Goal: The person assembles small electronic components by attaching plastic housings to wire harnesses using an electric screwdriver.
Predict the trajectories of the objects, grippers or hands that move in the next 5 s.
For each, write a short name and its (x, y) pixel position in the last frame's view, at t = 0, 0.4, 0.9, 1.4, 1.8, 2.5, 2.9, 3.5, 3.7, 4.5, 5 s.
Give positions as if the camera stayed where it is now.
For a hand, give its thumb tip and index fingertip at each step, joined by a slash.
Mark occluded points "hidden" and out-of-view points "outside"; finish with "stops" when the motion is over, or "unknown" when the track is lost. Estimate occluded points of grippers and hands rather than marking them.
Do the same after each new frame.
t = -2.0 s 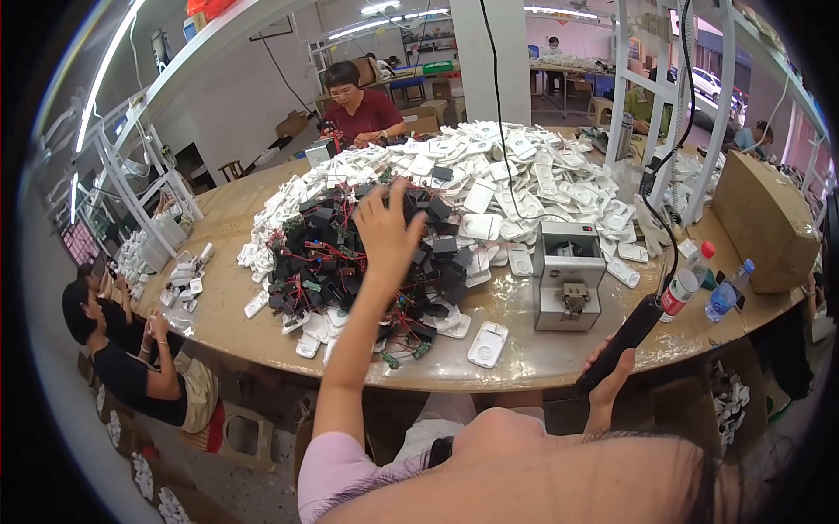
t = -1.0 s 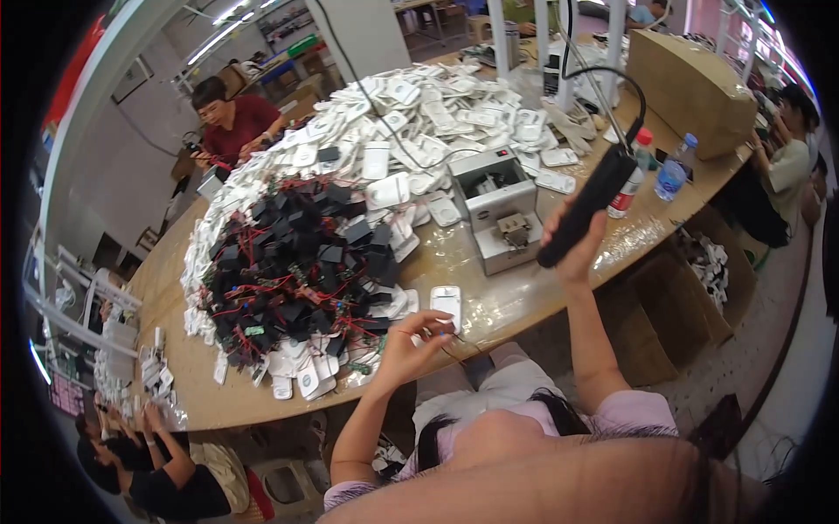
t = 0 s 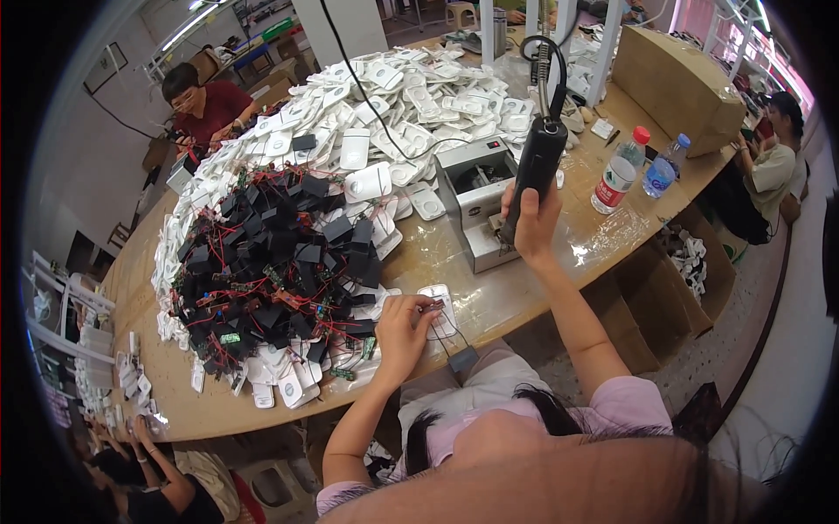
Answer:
black electric screwdriver: (534, 177) (535, 186) (467, 239) (470, 240) (463, 248) (567, 242) (588, 230) (545, 169) (534, 174) (531, 176) (536, 183)
white plastic housing: (438, 312) (438, 312) (438, 318) (440, 319) (439, 321) (373, 414) hidden hidden hidden hidden hidden
white plastic housing: (427, 203) (427, 203) (427, 203) (427, 203) (427, 203) (427, 203) (427, 203) (441, 288) (439, 315) (442, 321) (442, 321)
left hand: (435, 313)/(427, 305) (433, 305)/(429, 294) (440, 302)/(435, 290) (441, 303)/(437, 293) (443, 304)/(439, 294) (380, 403)/(373, 394) (419, 301)/(419, 280) (454, 321)/(451, 295) (452, 354)/(448, 329) (298, 202)/(288, 195) (292, 158)/(296, 158)
right hand: (528, 183)/(522, 165) (529, 201)/(518, 181) (470, 265)/(450, 239) (470, 270)/(450, 244) (462, 274)/(445, 254) (580, 270)/(533, 225) (604, 243)/(568, 219) (547, 183)/(525, 163) (534, 183)/(514, 167) (524, 179)/(517, 167) (522, 191)/(526, 168)

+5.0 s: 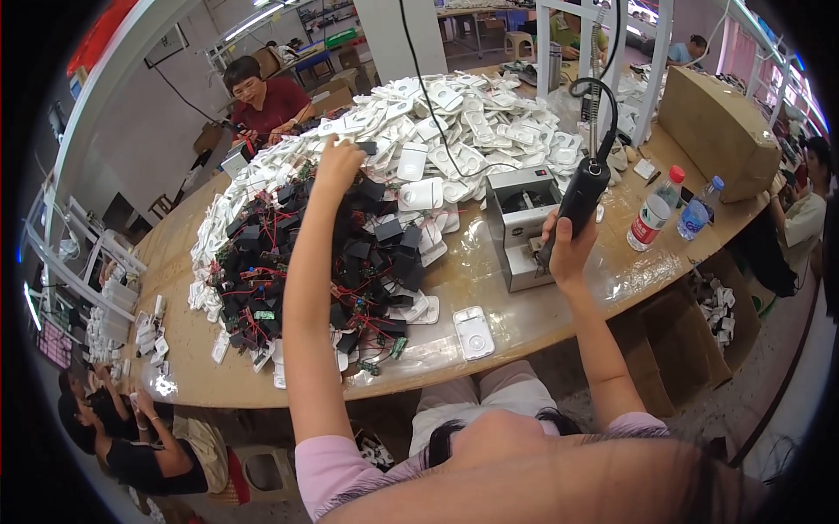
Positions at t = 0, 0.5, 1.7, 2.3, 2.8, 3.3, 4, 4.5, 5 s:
black electric screwdriver: (575, 210) (582, 224) (589, 272) (595, 276) (589, 275) (583, 273) (582, 271) (574, 263) (520, 259)
wire harness with black block: (343, 160) (318, 225) (435, 331) (432, 328) (440, 330) (407, 359) (430, 356) (466, 370) (478, 361)
left hand: (352, 161)/(356, 161) (335, 212)/(335, 216) (458, 391)/(453, 356) (444, 377)/(454, 371) (436, 341)/(436, 333) (404, 341)/(385, 340) (441, 364)/(438, 346) (471, 342)/(474, 329) (477, 325)/(475, 315)
right hand: (562, 215)/(568, 195) (572, 232)/(565, 220) (594, 286)/(569, 265) (598, 292)/(573, 269) unknown

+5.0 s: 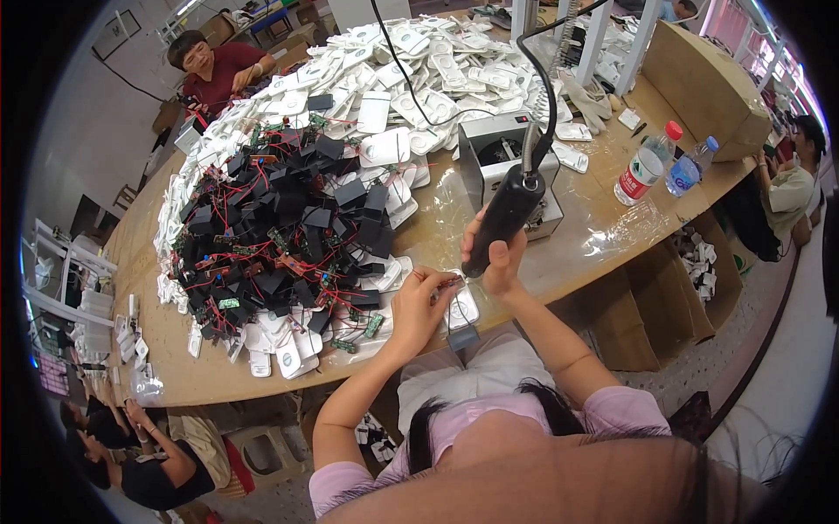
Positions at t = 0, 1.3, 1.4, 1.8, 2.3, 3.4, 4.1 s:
black electric screwdriver: (503, 220) (568, 228) (612, 223) (613, 173) (569, 159) (599, 200) (535, 216)
white plastic housing: (460, 305) (415, 370) (375, 407) hidden hidden hidden hidden
wire harness with black block: (460, 329) (406, 400) (372, 441) hidden hidden hidden hidden
white plastic housing: hidden (385, 273) (385, 273) (385, 274) (454, 280) (449, 298) (449, 298)
wire harness with black block: hidden hidden hidden hidden hidden (360, 314) (449, 328)
left hand: (456, 290)/(453, 278) (417, 362)/(418, 351) (376, 409)/(381, 390) (411, 314)/(404, 304) (468, 291)/(451, 288) (367, 323)/(362, 317) (454, 284)/(457, 270)
right hand: (498, 247)/(480, 215) (587, 260)/(538, 220) (626, 249)/(581, 207) (617, 189)/(594, 160) (571, 166)/(551, 149) (601, 213)/(581, 188) (528, 236)/(512, 207)

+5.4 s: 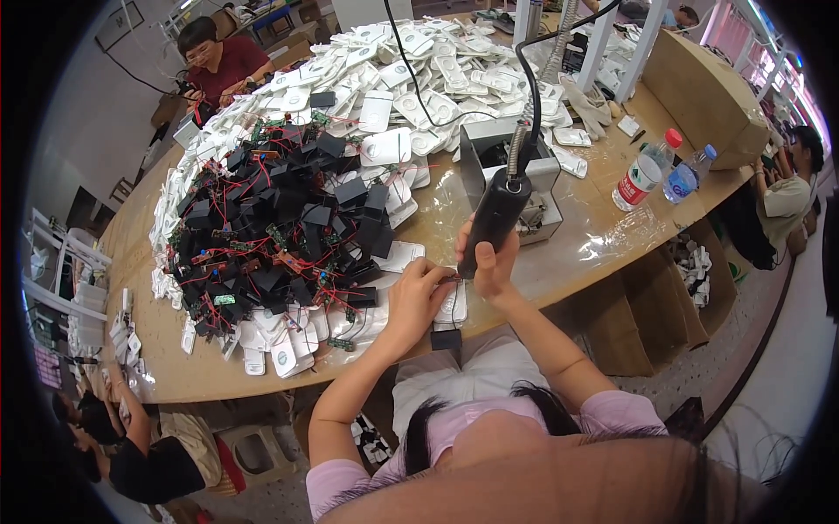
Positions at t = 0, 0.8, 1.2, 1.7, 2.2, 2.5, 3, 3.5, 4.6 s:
black electric screwdriver: (493, 221) (491, 237) (616, 175) (558, 158) (584, 189) (606, 211) (603, 233) (596, 234) (483, 193)
white plastic housing: (451, 301) (447, 303) (343, 418) hidden hidden hidden hidden hidden hidden
white plastic housing: (402, 257) (402, 257) (402, 257) (402, 257) (402, 257) (402, 257) (419, 263) (442, 289) (452, 283)
wire harness with black block: hidden hidden (343, 337) (348, 333) (361, 331) (432, 303) (403, 329) (426, 335) (457, 308)
left hand: (452, 286)/(450, 276) (447, 288)/(446, 277) (357, 436)/(357, 412) (363, 338)/(352, 326) (372, 338)/(360, 325) (417, 326)/(407, 304) (414, 278)/(400, 275) (437, 303)/(434, 282) (442, 267)/(435, 255)
right hand: (482, 246)/(474, 216) (490, 269)/(467, 235) (619, 197)/(588, 162) (557, 163)/(543, 148) (573, 201)/(565, 177) (619, 231)/(583, 199) (616, 253)/(577, 221) (612, 251)/(572, 224) (475, 212)/(464, 190)

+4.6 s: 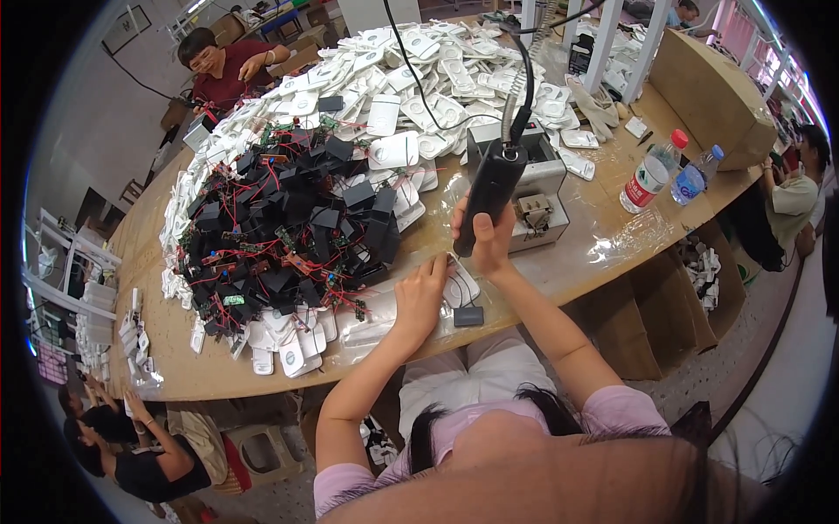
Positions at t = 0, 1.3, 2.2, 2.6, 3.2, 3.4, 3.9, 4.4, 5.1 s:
black electric screwdriver: (489, 196) (468, 204) (470, 209) (503, 225) (619, 187) (606, 173) (562, 157) (580, 164) (597, 199)
white plastic housing: (459, 286) (462, 290) (464, 290) (439, 320) hidden hidden hidden hidden hidden
wire harness with black block: (465, 310) (466, 313) (470, 312) (454, 343) hidden hidden hidden hidden hidden
white plastic housing: hidden hidden hidden hidden hidden (253, 341) (445, 292) (454, 308) (449, 301)
white housing with round logo: (291, 356) (291, 356) (291, 356) (291, 356) (291, 351) (315, 346) (325, 364) stops
left hand: (450, 270)/(443, 258) (448, 274)/(444, 266) (447, 274)/(447, 263) (431, 305)/(432, 289) (300, 361)/(282, 347) (272, 350)/(268, 349) (424, 280)/(427, 268) (429, 298)/(435, 272) (368, 290)/(357, 274)
right hand: (481, 215)/(471, 193) (451, 234)/(451, 221) (455, 235)/(453, 225) (510, 250)/(476, 218) (629, 204)/(601, 173) (611, 185)/(586, 159) (559, 159)/(548, 150) (576, 163)/(566, 155) (594, 210)/(580, 188)

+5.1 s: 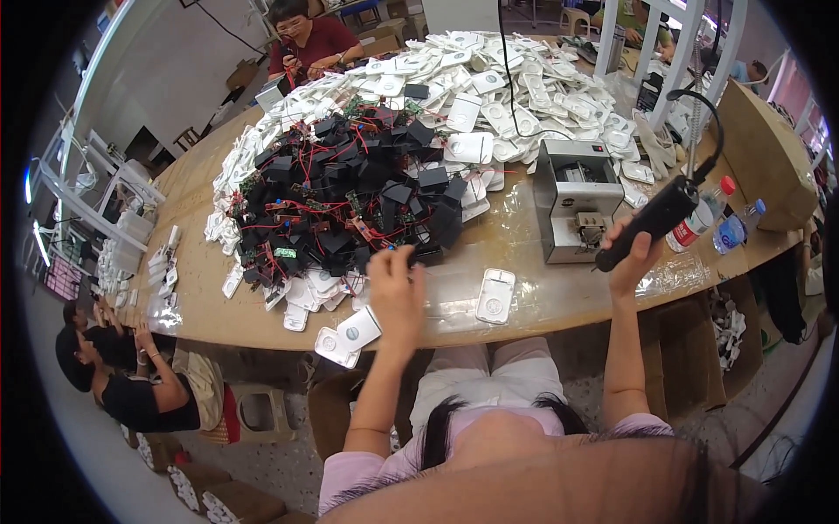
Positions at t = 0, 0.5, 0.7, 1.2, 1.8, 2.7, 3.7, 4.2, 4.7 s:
black electric screwdriver: (648, 223) (662, 241) (661, 244) (645, 250) (576, 232) (546, 236) (602, 247) (657, 200) (653, 195)
white plastic housing: (494, 296) (494, 296) (494, 296) (494, 296) (493, 303) (493, 303) (474, 321) hidden hidden
wire harness with black block: (400, 257) (396, 226) (430, 237) (465, 321) (491, 328) (493, 330) (466, 355) hidden hidden
white housing with round logo: (359, 329) (359, 329) (359, 329) (359, 329) (359, 329) (359, 329) (359, 329) (365, 322) (408, 304)
white plastic housing: (334, 347) (334, 347) (334, 347) (334, 347) (334, 347) (334, 347) (334, 347) (329, 338) (357, 302)
left hand: (421, 269)/(415, 252) (404, 226)/(392, 215) (421, 235)/(410, 211) (448, 315)/(445, 302) (499, 283)/(497, 270) (499, 288)/(498, 275) (473, 316)/(477, 304) (382, 376)/(369, 347) (407, 328)/(402, 290)
right hand: (645, 231)/(633, 212) (665, 257)/(645, 227) (666, 260)/(644, 230) (653, 270)/(622, 237) (573, 250)/(554, 223) (531, 257)/(525, 233) (600, 277)/(573, 232) (663, 212)/(643, 186) (652, 206)/(636, 184)

